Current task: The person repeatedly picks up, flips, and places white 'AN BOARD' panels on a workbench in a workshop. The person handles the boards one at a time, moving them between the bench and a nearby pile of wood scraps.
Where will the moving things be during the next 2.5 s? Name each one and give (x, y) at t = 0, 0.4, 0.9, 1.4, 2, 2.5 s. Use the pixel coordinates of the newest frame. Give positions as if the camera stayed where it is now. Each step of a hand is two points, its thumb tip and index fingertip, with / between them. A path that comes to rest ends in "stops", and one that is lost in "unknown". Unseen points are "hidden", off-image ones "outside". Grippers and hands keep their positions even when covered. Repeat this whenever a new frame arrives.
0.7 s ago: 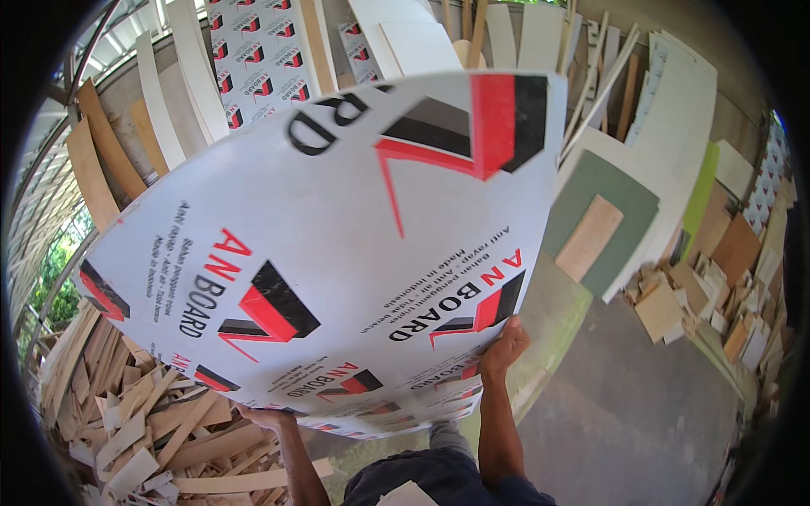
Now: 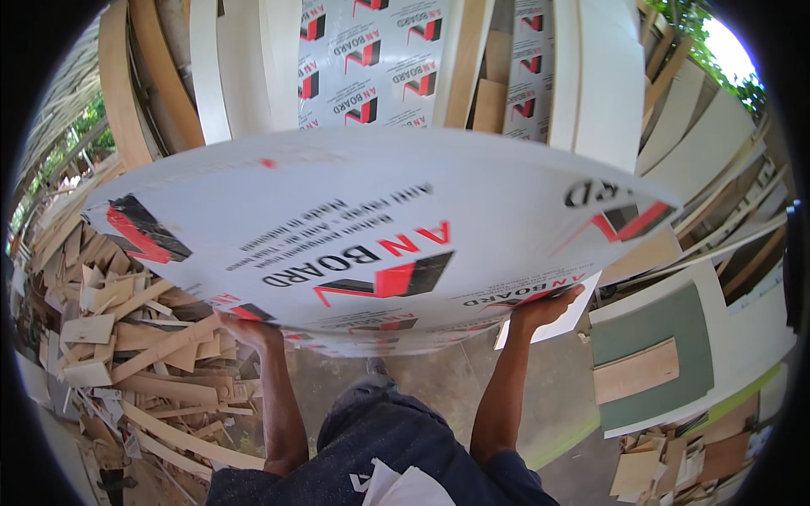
white AN BOARD panel: (377, 288) (378, 162) (405, 103) (398, 105) (386, 112) (360, 66)
left hand: (219, 311)/(219, 292) (254, 244)/(258, 235) (261, 230)/(262, 221) (279, 165)/(287, 173) (307, 160)/(296, 153) (317, 327)/(310, 329)
right hand: (584, 294)/(563, 268) (548, 208)/(540, 200) (515, 163)/(503, 163) (469, 135)/(457, 134) (443, 124)/(442, 129) (410, 88)/(429, 87)

